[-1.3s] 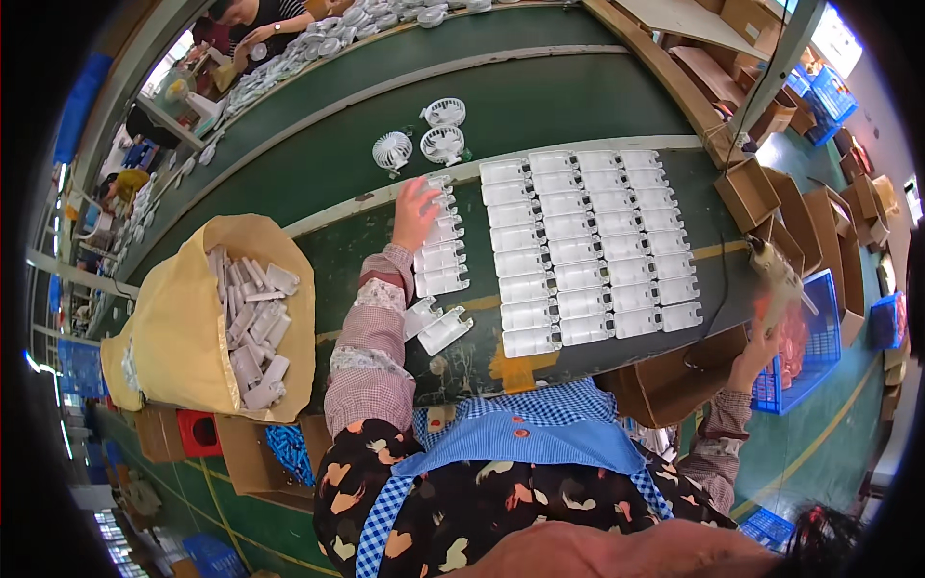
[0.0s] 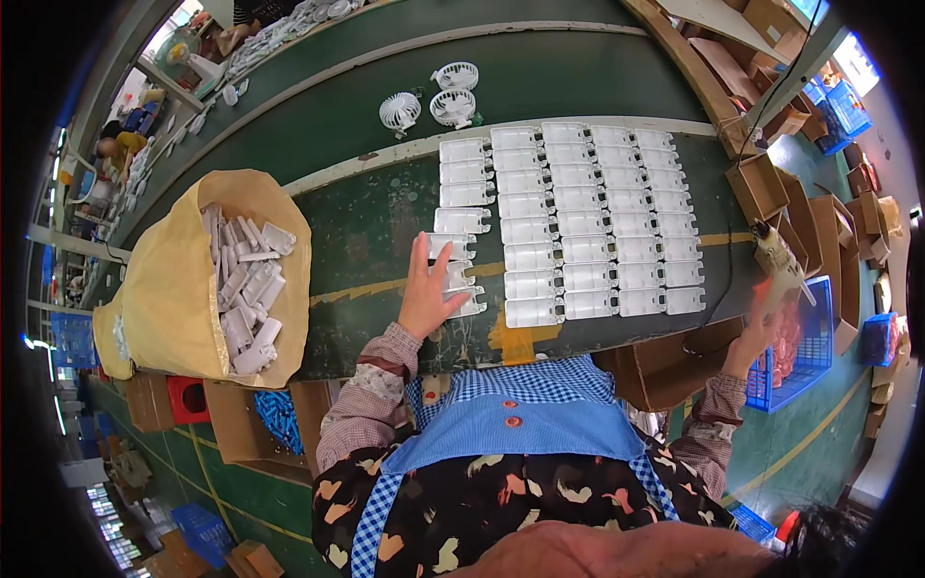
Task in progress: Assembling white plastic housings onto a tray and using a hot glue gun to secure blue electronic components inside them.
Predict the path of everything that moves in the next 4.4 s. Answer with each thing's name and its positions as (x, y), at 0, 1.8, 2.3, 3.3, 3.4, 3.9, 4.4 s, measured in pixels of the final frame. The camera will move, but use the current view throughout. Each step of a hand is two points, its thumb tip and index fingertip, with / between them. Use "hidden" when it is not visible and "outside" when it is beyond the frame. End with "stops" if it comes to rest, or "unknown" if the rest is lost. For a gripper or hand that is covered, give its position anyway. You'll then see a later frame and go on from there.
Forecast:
hot glue gun: (779, 264) (769, 272) (767, 265) (771, 260) (773, 269) (773, 264) (766, 252)
white plastic housing: (461, 220) (480, 220) (473, 214) stops
white plastic housing: (451, 247) (475, 251) (476, 239) stops
white plastic housing: (452, 275) (477, 282) (476, 275) (478, 264) stops
white plastic housing: (462, 302) (479, 310) (482, 304) (483, 291) stops
left hand: (463, 294)/(447, 245) (472, 267)/(457, 223) (481, 329)/(486, 281) (484, 309)/(479, 256) (486, 310)/(481, 257) (348, 262)/(319, 234) (282, 245)/(287, 227)

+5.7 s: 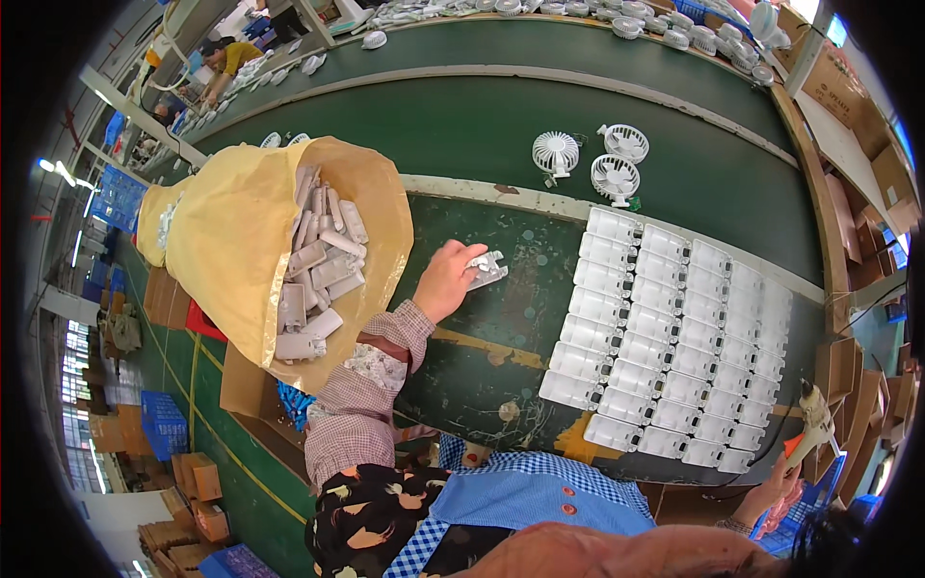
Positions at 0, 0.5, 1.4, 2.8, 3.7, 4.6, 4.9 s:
hot glue gun: (815, 425) (810, 424) (812, 431) (813, 435) (812, 432) (808, 437) (805, 442)
white plastic housing: (484, 263) (475, 262) (474, 301) (569, 420) stops
white plastic housing: (487, 276) (489, 315) (482, 327) (554, 440) (523, 426) (447, 313) (447, 313)
left hand: (474, 272)/(482, 252) (489, 315)/(486, 289) (460, 321)/(458, 314) (540, 421)/(562, 396) (504, 437)/(505, 436) (572, 227)/(566, 196) (594, 221)/(589, 190)
right hand: (785, 457)/(794, 448) (778, 454)/(786, 449) (779, 458)/(789, 451) (776, 464)/(787, 458) (777, 462)/(787, 455) (776, 465)/(785, 459) (773, 470)/(783, 464)

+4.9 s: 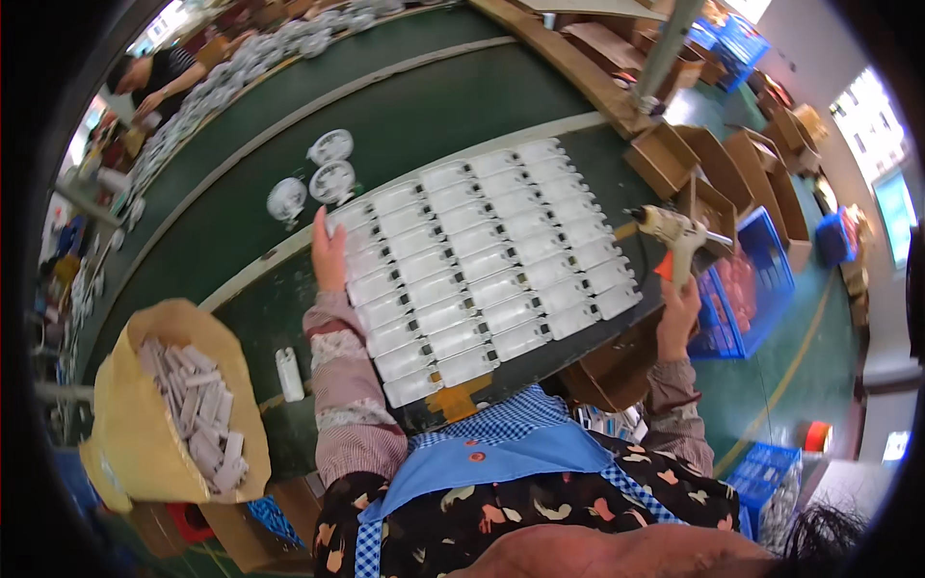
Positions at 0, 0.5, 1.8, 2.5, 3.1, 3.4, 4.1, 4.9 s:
hot glue gun: (676, 234) (673, 235) (668, 229) (670, 226) (666, 219) (659, 200) (651, 187) (644, 176)
white plastic housing: (289, 374) (289, 374) (289, 374) (285, 354) (289, 315) stops
left hand: (340, 228)/(323, 208) (347, 232)/(330, 212) (443, 397)/(411, 348) (300, 367)/(285, 352) (280, 375)/(255, 361) (223, 519)/(213, 517) (285, 475)/(263, 472) (281, 468)/(262, 466)
right hand: (665, 280)/(673, 268) (664, 280)/(670, 268) (651, 274)/(657, 262) (655, 270)/(659, 258) (655, 266)/(655, 256) (652, 253)/(655, 240) unknown

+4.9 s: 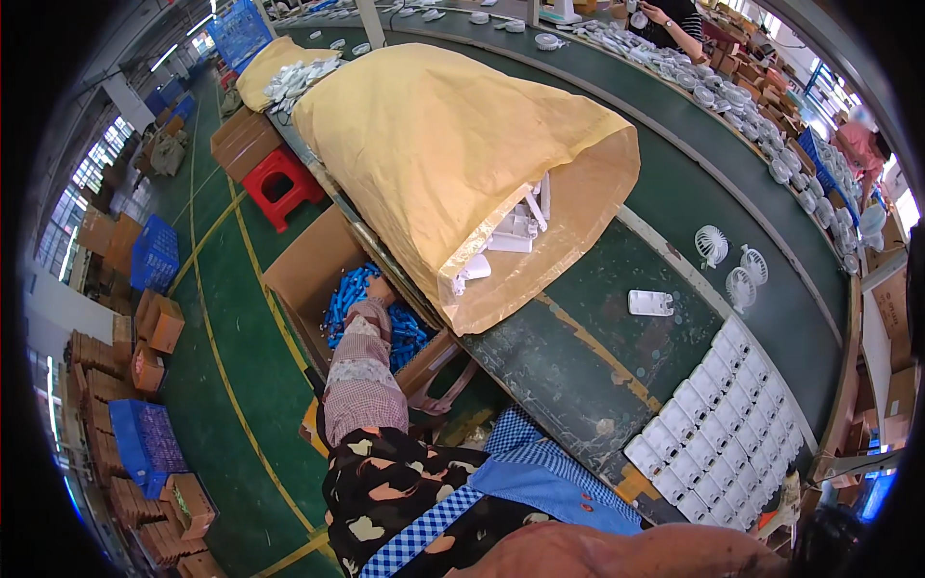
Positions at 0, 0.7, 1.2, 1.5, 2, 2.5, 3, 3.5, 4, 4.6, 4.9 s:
hot glue gun: (788, 506) (789, 501) (786, 504) (789, 505) (794, 498) (788, 510) (781, 532) (775, 538) (774, 535) (772, 539) (773, 547)
bunch of blue batteries: hidden hidden (383, 302) (368, 304) (313, 280) (269, 150) (616, 145) (630, 298) (622, 299) (615, 286) (615, 286)
blue battery with wire: hidden hidden hidden hidden hidden hidden hidden hidden (646, 328) (671, 323) (685, 320)
left hand: (405, 294)/(395, 269) (412, 289)/(409, 284) (391, 298)/(386, 290) (368, 297)/(368, 290) (298, 271)/(299, 266) (238, 131)/(241, 130) (582, 99)/(586, 103) (629, 283)/(632, 270) (616, 263)/(622, 250) (647, 322)/(648, 319) (681, 329)/(683, 319)
right hand: (753, 533)/(753, 538) (758, 527)/(761, 529) (759, 521)/(766, 523) (760, 526)/(765, 524) (762, 520)/(768, 517) (759, 526)/(765, 521) (750, 546)/(757, 541) (743, 553)/(751, 550) (745, 553)/(752, 549) (739, 554)/(748, 551) (740, 562)/(745, 558)

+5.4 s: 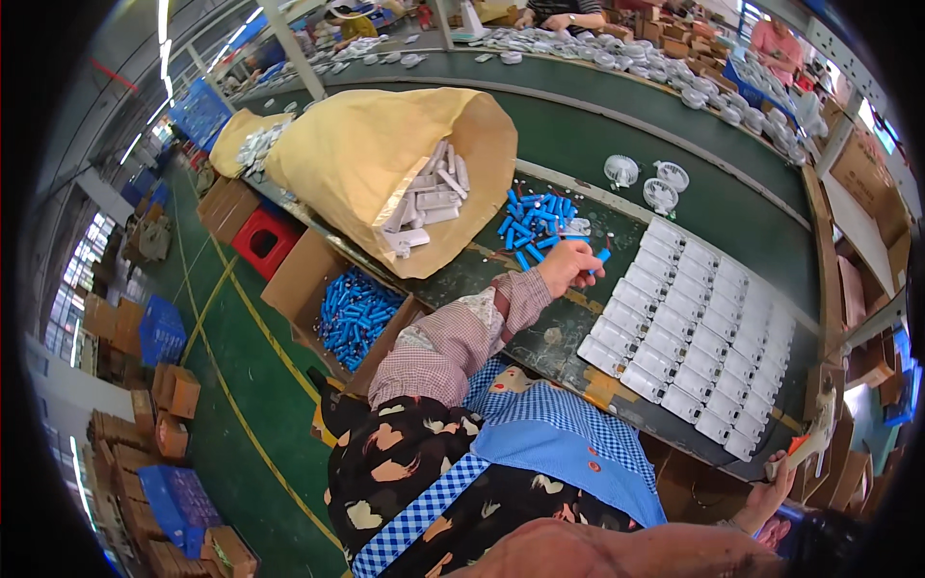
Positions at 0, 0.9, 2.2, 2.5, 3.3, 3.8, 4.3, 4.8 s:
hot glue gun: (817, 433) (805, 413) (803, 351) (798, 347) (804, 360) (804, 351) (805, 360) (806, 359)
blue battery with wire: (597, 260) (608, 265) (775, 300) (777, 302) (778, 323) stops
left hand: (599, 264)/(588, 263) (604, 277)/(603, 272) (769, 302)/(766, 298) (770, 303)/(767, 298) (772, 323)/(772, 316) (770, 325)/(771, 319) (774, 302)/(777, 296) (689, 235)/(691, 229)
right hand: (786, 462)/(788, 450) (786, 451)/(780, 438) (786, 366)/(788, 357) (781, 363)/(783, 356) (783, 373)/(787, 368) (783, 367)/(788, 360) (782, 375)/(785, 370) (786, 378)/(787, 369)

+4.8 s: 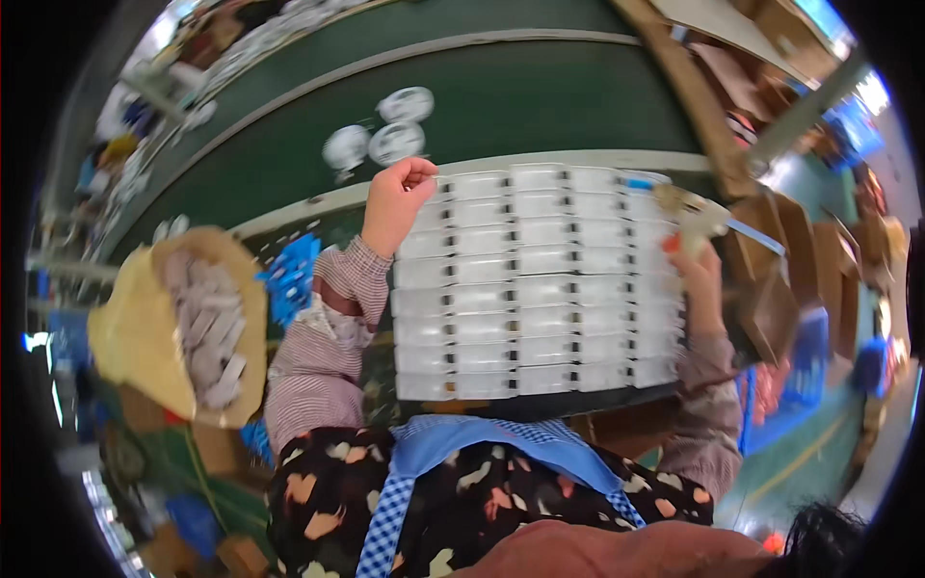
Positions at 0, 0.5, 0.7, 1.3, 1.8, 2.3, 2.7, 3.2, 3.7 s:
hot glue gun: (694, 217) (704, 226) (707, 233) (709, 241) (702, 245) (683, 239) (689, 239) (694, 252) (691, 239)
blue battery with wire: hidden hidden hidden (306, 246) (320, 228) (525, 189) (624, 195) (641, 207) (641, 209)
left hand: (428, 186)/(429, 176) (302, 254)/(301, 250) (296, 258)/(297, 254) (310, 252)/(314, 241) (331, 234)/(328, 221) (512, 199)/(513, 187) (616, 202)/(613, 192) (630, 210)/(631, 200) (630, 208)/(629, 204)
right hand: (675, 255)/(672, 242) (688, 260)/(686, 239) (689, 265)/(688, 244) (688, 274)/(687, 249) (680, 283)/(682, 268) (661, 278)/(663, 264) (664, 275)/(668, 264) (667, 287)/(672, 276) (666, 275)/(671, 264)

